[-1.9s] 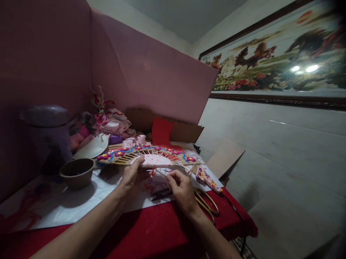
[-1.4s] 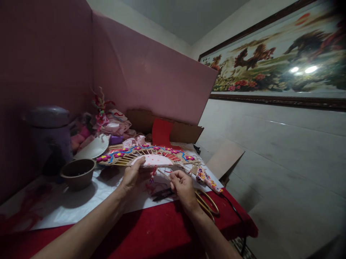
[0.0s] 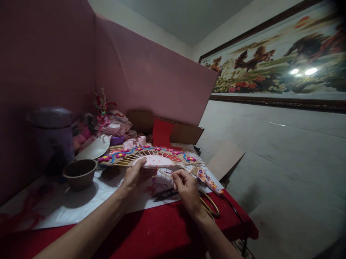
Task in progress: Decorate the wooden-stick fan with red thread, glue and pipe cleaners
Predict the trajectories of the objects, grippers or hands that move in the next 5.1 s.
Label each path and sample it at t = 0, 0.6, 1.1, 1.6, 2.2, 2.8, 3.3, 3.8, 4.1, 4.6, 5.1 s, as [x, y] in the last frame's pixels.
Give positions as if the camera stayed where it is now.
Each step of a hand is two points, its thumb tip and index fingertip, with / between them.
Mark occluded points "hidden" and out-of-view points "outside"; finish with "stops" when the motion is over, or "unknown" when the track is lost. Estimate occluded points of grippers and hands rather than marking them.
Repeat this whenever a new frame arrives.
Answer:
decorated wooden-stick fan: [152, 155] [153, 156] [153, 155] [153, 155] [154, 145] [160, 120] [162, 120] [162, 147] [161, 150] [160, 153] [160, 154]
thin wooden stick: [167, 173] [168, 174] [168, 177] [171, 180] [175, 177] hidden hidden hidden hidden hidden hidden
left hand: [147, 161]/[150, 161] [147, 160]/[151, 160] [147, 160]/[150, 161] [147, 160]/[152, 161] [150, 155]/[153, 154] [151, 134]/[158, 134] [149, 145]/[143, 142] [161, 164]/[163, 155] [161, 164]/[161, 158] [159, 164]/[159, 160] [159, 164]/[159, 161]
right hand: [173, 173]/[173, 181] [175, 173]/[174, 182] [173, 174]/[174, 185] [178, 178]/[179, 188] [184, 183]/[177, 182] [180, 144]/[173, 143] [177, 139]/[176, 142] [175, 153]/[173, 156] [172, 156]/[172, 158] [170, 158]/[170, 160] [170, 159]/[170, 160]

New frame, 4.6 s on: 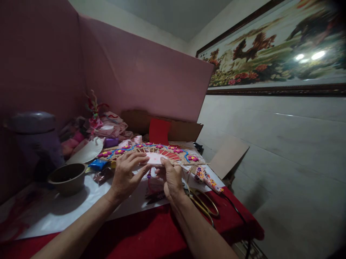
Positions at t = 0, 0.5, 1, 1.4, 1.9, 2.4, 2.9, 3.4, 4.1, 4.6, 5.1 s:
decorated wooden-stick fan: [151, 153] [151, 154] [151, 153] [150, 152] [151, 154] [151, 154] [152, 153] [151, 150] [150, 148] stops
left hand: [150, 165]/[150, 161] [150, 165]/[150, 162] [149, 164]/[150, 161] [149, 165]/[149, 162] [151, 167]/[149, 162] [150, 166]/[149, 162] [150, 166]/[150, 161] [142, 161]/[142, 166] [150, 165]/[152, 168] [149, 162]/[150, 167] [148, 163]/[149, 169]

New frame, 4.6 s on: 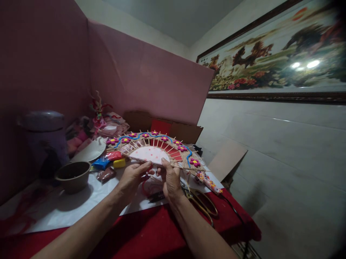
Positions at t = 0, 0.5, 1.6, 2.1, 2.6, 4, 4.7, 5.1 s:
decorated wooden-stick fan: [152, 147] [151, 147] [147, 140] [155, 132] [153, 107] [144, 136] [140, 128] [140, 117]
gold-handled scissors: [195, 197] [195, 197] [195, 197] [195, 197] [195, 197] [195, 197] [191, 189] [183, 183]
left hand: [152, 162]/[153, 167] [151, 163]/[152, 169] [143, 159]/[142, 157] [139, 153]/[149, 156] [146, 156]/[151, 152] [144, 151]/[146, 151] [143, 144]/[143, 140] [144, 129]/[144, 131]
right hand: [163, 159]/[167, 158] [161, 160]/[167, 160] [157, 161]/[158, 160] [167, 151]/[169, 148] [169, 130]/[170, 130] [163, 164]/[162, 164] [197, 196]/[194, 188] [189, 189]/[185, 185]

